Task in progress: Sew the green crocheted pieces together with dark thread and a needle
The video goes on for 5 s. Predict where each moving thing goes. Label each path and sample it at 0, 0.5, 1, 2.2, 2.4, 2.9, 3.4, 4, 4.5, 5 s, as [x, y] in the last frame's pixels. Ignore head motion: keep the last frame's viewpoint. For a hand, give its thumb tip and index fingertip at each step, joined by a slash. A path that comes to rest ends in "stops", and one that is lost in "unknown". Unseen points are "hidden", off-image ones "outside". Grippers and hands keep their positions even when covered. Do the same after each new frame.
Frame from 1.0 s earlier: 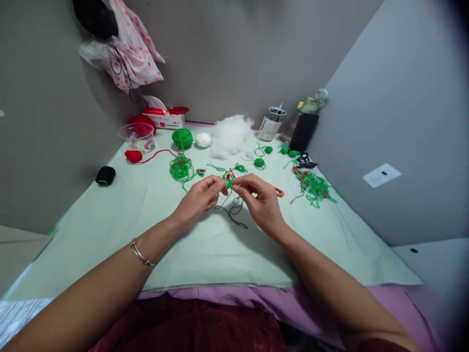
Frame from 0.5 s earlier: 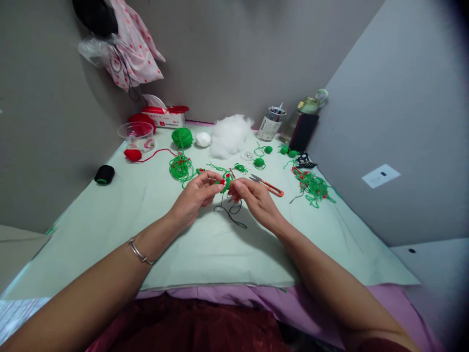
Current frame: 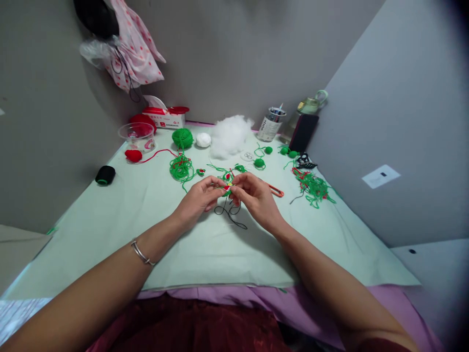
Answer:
green and red crocheted piece: [226, 188] [225, 190] [208, 174] [210, 174] [217, 179] [224, 185] [227, 188] stops
needle with dark thread: [231, 187] [229, 190] [415, 159] [369, 187] [276, 180] [234, 188] stops
left hand: [229, 189]/[226, 188] [230, 191]/[224, 190] [211, 175]/[204, 175] [212, 175]/[209, 174] [219, 179]/[215, 177] [225, 185]/[219, 184] [225, 189]/[224, 185] [226, 189]/[226, 185] [226, 189]/[225, 186] [228, 191]/[219, 189]
right hand: [230, 187]/[233, 186] [230, 190]/[229, 193] [397, 146]/[413, 151] [385, 179]/[336, 194] [275, 176]/[267, 160] [241, 188]/[236, 192] [242, 188]/[239, 196] [239, 189]/[235, 192] stops

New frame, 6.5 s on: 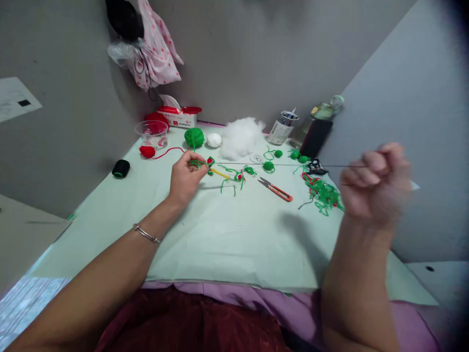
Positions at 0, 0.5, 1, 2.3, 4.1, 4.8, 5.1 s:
green and red crocheted piece: [203, 162] [229, 182] [227, 179] [223, 176] [203, 156] [237, 185] [233, 188]
needle with dark thread: [383, 156] [263, 176] [262, 176] [269, 178] [422, 155] [244, 184] [246, 184]
yellow crochet hook: [223, 176] [240, 177] [255, 177] [265, 177] stops
left hand: [210, 168]/[204, 165] [229, 181]/[224, 178] [227, 178]/[222, 176] [221, 173]/[216, 171] [199, 156]/[195, 154] [233, 178]/[233, 182] [236, 185]/[230, 187]
right hand: [382, 146]/[374, 158] [266, 175]/[260, 172] [263, 177]/[257, 179] [273, 179]/[268, 186] [416, 156]/[420, 150] [242, 188]/[244, 193] [246, 185]/[247, 189]

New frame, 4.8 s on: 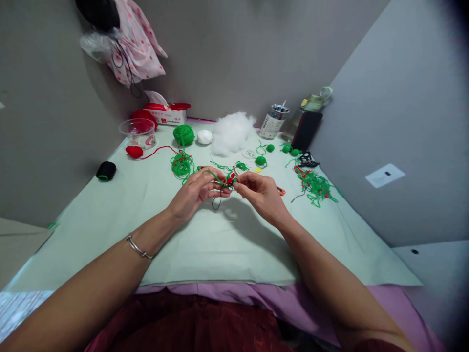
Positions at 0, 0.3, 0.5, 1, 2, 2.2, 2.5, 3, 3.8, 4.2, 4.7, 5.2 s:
green and red crocheted piece: [228, 182] [224, 185] [220, 179] [220, 174] [192, 156] [211, 170] [227, 181] [229, 184] [232, 181] [227, 192] [230, 187] [230, 185]
needle with dark thread: [235, 181] [237, 180] [241, 180] [227, 180] [272, 159] [246, 173] [232, 185] [231, 185] [235, 184] [227, 189] [234, 185] [233, 184]
left hand: [222, 175]/[223, 178] [226, 182]/[221, 184] [221, 177]/[217, 178] [217, 174]/[213, 169] [194, 158]/[188, 154] [213, 169]/[206, 171] [228, 184]/[221, 181] [229, 187]/[225, 183] [219, 173]/[217, 172] [225, 190]/[228, 192] [220, 189]/[221, 190] [225, 181]/[229, 185]
right hand: [233, 184]/[235, 189] [236, 181]/[238, 185] [245, 178]/[244, 180] [229, 187]/[222, 183] [276, 159]/[272, 162] [248, 172]/[245, 176] [229, 185]/[231, 192] [229, 185]/[232, 193] [232, 183]/[236, 190] [227, 190]/[233, 199] [232, 183]/[237, 193] [231, 183]/[235, 190]

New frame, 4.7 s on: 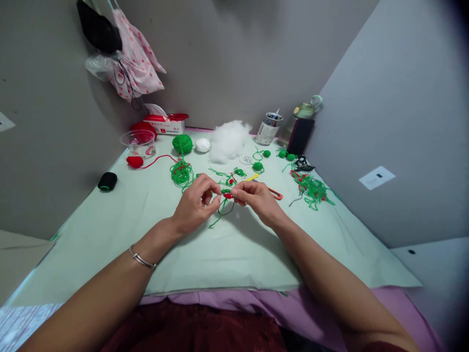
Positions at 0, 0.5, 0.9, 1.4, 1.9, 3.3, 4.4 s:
green and red crocheted piece: [227, 194] [227, 192] [227, 194] [226, 197] [229, 191] hidden [203, 178]
needle with dark thread: [232, 192] [231, 191] [230, 193] [228, 195] [234, 189] [368, 159] [239, 181]
right hand: [229, 190]/[234, 200] [229, 190]/[233, 196] [228, 191]/[232, 197] [226, 193]/[230, 200] [232, 186]/[235, 194] [363, 157]/[366, 160] [242, 179]/[240, 189]

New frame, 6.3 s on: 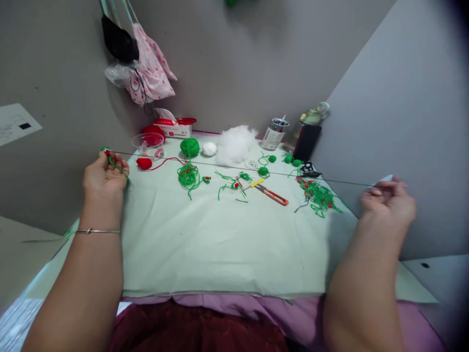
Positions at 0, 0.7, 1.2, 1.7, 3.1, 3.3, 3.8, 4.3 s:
green and red crocheted piece: [109, 156] [206, 177] [221, 189] [222, 189] [223, 193] [227, 193] [229, 191] [231, 200]
needle with dark thread: [387, 184] [286, 172] [230, 196] [231, 197] [232, 196] [233, 194] stops
left hand: [103, 153]/[107, 153] [208, 172]/[205, 171] [227, 188]/[225, 187] [227, 192]/[224, 189] [229, 196]/[228, 195] [231, 196]/[229, 193] [231, 194]/[227, 192] [234, 197]/[231, 199]
right hand: [399, 183]/[397, 178] [293, 168]/[292, 174] [235, 197]/[231, 200] [236, 199]/[233, 205] [232, 198]/[232, 203] [233, 194]/[232, 199] [235, 192]/[231, 199] [235, 198]/[230, 195]

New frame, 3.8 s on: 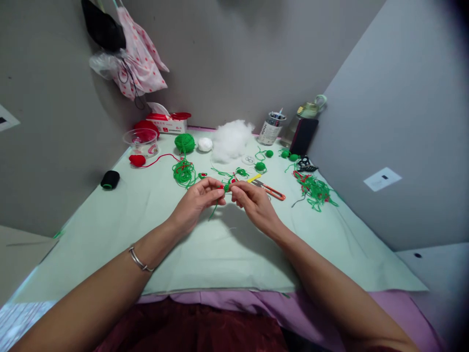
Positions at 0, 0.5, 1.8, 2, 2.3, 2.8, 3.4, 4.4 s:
green and red crocheted piece: [225, 188] [227, 196] [222, 188] [185, 173] [193, 175] [218, 188] [220, 190] [226, 199]
needle with dark thread: [232, 187] [230, 189] [225, 191] [261, 187] [282, 199] [235, 191] [233, 195] [235, 198]
left hand: [227, 190]/[223, 189] [230, 194]/[227, 195] [221, 187]/[216, 187] [197, 170]/[191, 169] [203, 173]/[198, 171] [222, 188]/[217, 187] [225, 192]/[219, 190] [226, 196]/[227, 196]
right hand: [231, 188]/[227, 195] [231, 194]/[226, 191] [226, 193]/[226, 198] [268, 196]/[266, 202] [299, 205]/[285, 207] [238, 192]/[236, 197] [238, 196]/[235, 203] [237, 197]/[236, 202]

